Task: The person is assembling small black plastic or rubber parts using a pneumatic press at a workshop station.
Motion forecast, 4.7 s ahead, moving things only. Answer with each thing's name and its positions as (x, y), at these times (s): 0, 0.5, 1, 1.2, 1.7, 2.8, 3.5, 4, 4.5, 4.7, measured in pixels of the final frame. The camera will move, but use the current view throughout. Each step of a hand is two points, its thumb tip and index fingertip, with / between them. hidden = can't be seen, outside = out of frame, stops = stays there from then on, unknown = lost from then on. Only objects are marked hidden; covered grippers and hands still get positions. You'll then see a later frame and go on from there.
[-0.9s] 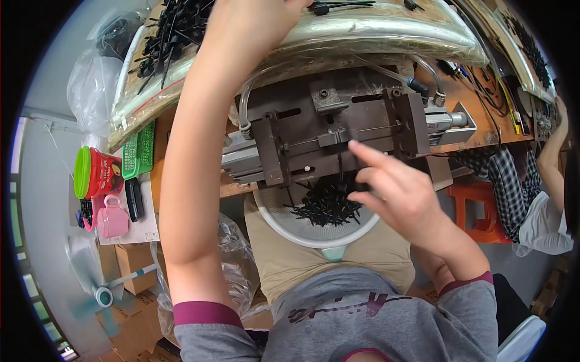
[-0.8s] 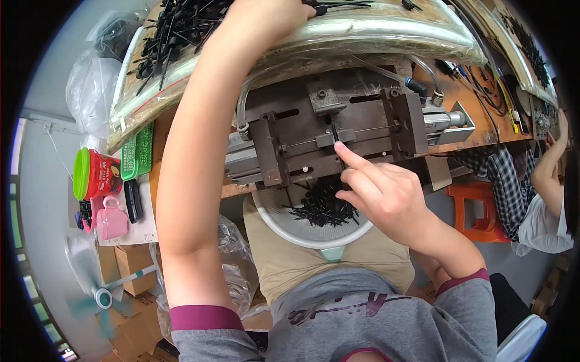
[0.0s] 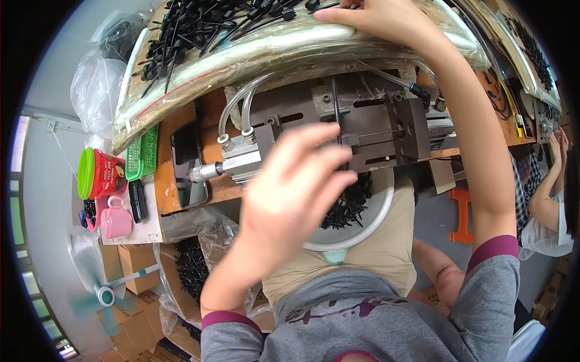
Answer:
black plastic stem part: (337, 113) (338, 133) hidden hidden hidden hidden hidden hidden hidden hidden
black plastic stem part: hidden (375, 50) (339, 146) (338, 137) (340, 159) hidden hidden hidden hidden hidden
black plastic stem part: hidden hidden hidden hidden outside (339, 150) (339, 143) (336, 144) hidden hidden
black plastic stem part: hidden hidden hidden hidden hidden (385, 158) (320, 184) (352, 193) (356, 196) (358, 198)
left hand: (345, 173)/(342, 150) (346, 192)/(341, 175) outside (365, 8)/outside (280, 4)/outside (373, 213)/(362, 174) (335, 227)/(324, 206) (339, 238)/(348, 226) (346, 250)/(350, 234) (347, 255)/(348, 239)
right hand: (330, 17)/(356, 14) (372, 75)/(363, 49) (360, 199)/(359, 188) (356, 188)/(358, 183) (384, 28)/(380, 10) (380, 182)/(374, 164) (358, 196)/(355, 182) (359, 163)/(346, 165) (369, 152)/(359, 158) (376, 149)/(365, 159)

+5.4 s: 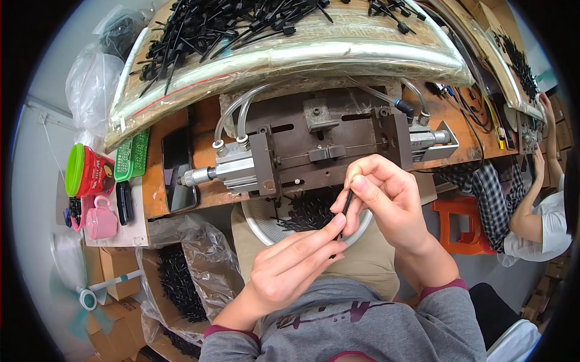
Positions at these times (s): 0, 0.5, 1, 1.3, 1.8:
black plastic stem part: (344, 210) (346, 216) (338, 186) (334, 184) (328, 182)
left hand: (336, 258)/(339, 239) (333, 251)/(336, 235) (329, 233)/(329, 215) (330, 235)/(330, 216) (323, 233)/(324, 211)
right hand: (356, 179)/(345, 183) (345, 196)/(344, 187) (336, 151)/(323, 153) (338, 151)/(327, 162) (327, 163)/(321, 168)

